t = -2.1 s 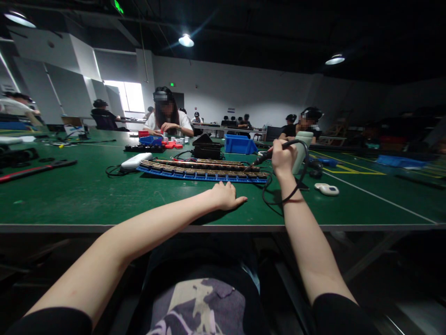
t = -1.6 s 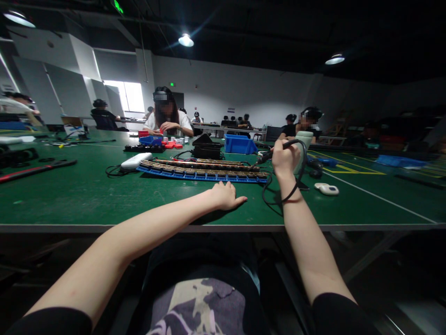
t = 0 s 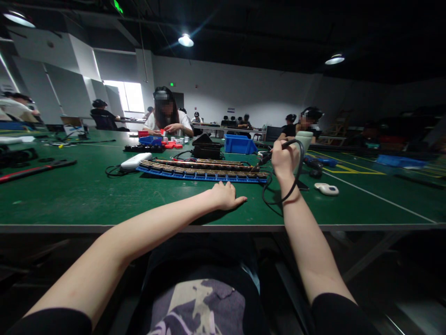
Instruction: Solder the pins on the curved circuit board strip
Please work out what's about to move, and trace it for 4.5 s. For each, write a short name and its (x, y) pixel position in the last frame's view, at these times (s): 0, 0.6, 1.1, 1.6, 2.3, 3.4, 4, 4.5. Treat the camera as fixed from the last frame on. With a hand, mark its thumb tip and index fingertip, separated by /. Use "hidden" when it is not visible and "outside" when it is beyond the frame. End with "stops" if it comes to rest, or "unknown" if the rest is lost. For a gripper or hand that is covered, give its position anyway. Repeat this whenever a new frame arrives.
black corded soldering iron: (272, 154) (268, 154) (251, 160) (235, 165) (238, 160) (238, 164) stops
left hand: (248, 199)/(232, 189) (247, 199)/(231, 190) (244, 177)/(243, 163) (239, 166)/(242, 165) (249, 157)/(249, 157) (243, 158)/(245, 167) stops
right hand: (278, 140)/(271, 147) (272, 141)/(268, 152) (240, 151)/(252, 162) (253, 157)/(258, 154) (298, 184)/(299, 177) (296, 187)/(299, 180) stops

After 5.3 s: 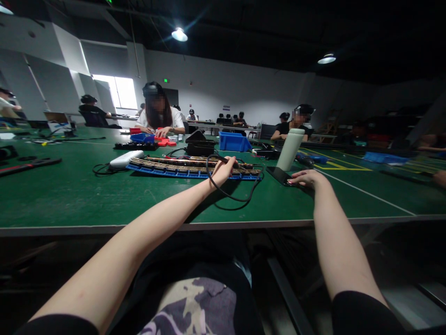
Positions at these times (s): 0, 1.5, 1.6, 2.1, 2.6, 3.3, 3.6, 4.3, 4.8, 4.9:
black corded soldering iron: (229, 162) (227, 160) (227, 160) (225, 161) (226, 160) (229, 155) (233, 152) (268, 139) (266, 143) (266, 143)
right hand: (288, 182)/(291, 177) (220, 151)/(218, 160) (222, 151)/(220, 159) (221, 153)/(220, 160) (223, 152)/(221, 158) (232, 163)/(228, 158) (231, 161)/(228, 150) (259, 135)/(259, 145) (258, 141)/(257, 151) (258, 141)/(257, 151)

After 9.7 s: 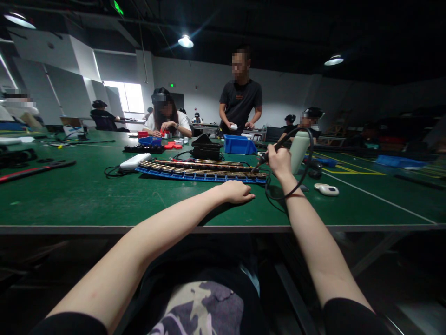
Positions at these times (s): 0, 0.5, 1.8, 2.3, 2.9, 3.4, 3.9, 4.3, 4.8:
black corded soldering iron: (274, 149) (274, 149) (282, 149) stops
right hand: (269, 144)/(266, 154) (269, 144)/(265, 154) (277, 143)/(273, 154) stops

